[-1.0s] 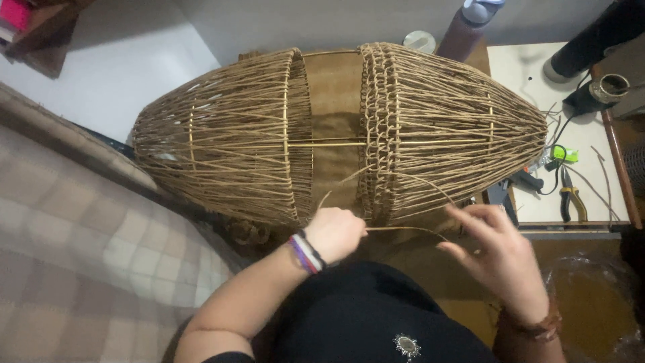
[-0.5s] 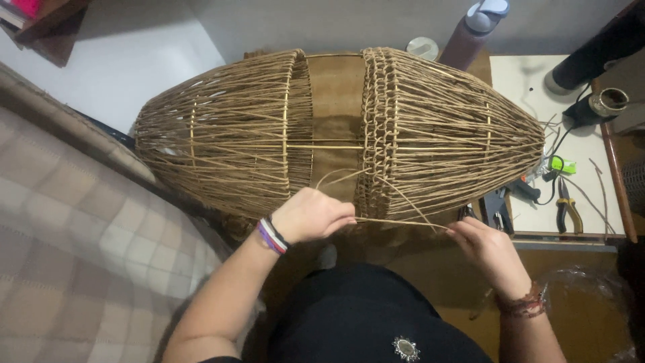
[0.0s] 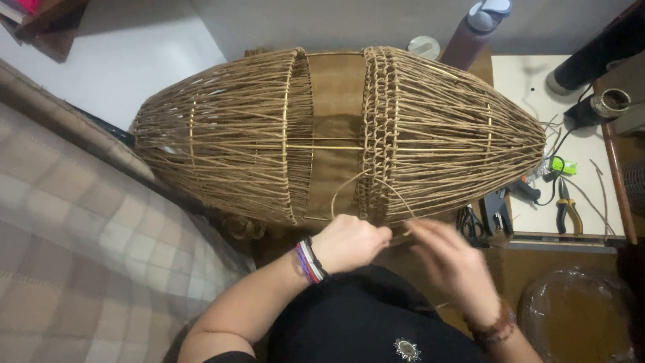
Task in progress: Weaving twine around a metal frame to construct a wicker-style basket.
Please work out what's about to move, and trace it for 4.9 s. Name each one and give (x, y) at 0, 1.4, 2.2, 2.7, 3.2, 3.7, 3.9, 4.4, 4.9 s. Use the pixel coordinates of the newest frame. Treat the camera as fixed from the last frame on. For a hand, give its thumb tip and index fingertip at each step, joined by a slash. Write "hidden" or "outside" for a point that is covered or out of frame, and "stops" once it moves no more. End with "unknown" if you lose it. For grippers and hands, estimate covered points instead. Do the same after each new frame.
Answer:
tan twine strand: (398, 238) (404, 233) (408, 235) (406, 241) (402, 245) (411, 241) (410, 236) (402, 243) (399, 238)
left hand: (388, 243)/(376, 242) (375, 234)/(364, 232) (358, 229)/(346, 227) (373, 236)/(363, 233) (395, 248)/(387, 242) (383, 238)/(370, 234) (365, 223)/(358, 222) (391, 242)/(379, 237) (385, 237)/(376, 233)
right hand: (416, 249)/(409, 224) (440, 246)/(446, 249) (463, 249)/(467, 245) (444, 255)/(438, 240) (406, 255)/(400, 250) (449, 260)/(442, 252) (462, 266)/(460, 252) (415, 257)/(417, 240) (421, 248)/(422, 253)

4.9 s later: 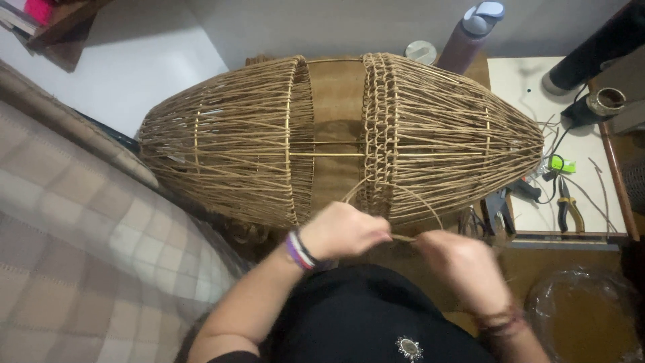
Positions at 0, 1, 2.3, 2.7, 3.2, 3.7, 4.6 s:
left hand: (388, 237)/(379, 234) (360, 226)/(350, 227) (385, 239)/(378, 236) (374, 235)/(370, 233) (354, 229)/(343, 230) (393, 247)/(380, 244) (374, 225)/(362, 226)
right hand: (424, 247)/(425, 252) (465, 241)/(459, 231) (419, 249)/(413, 246) (417, 247)/(423, 248) (446, 255)/(449, 257) (393, 253)/(411, 262) (421, 255)/(435, 257)

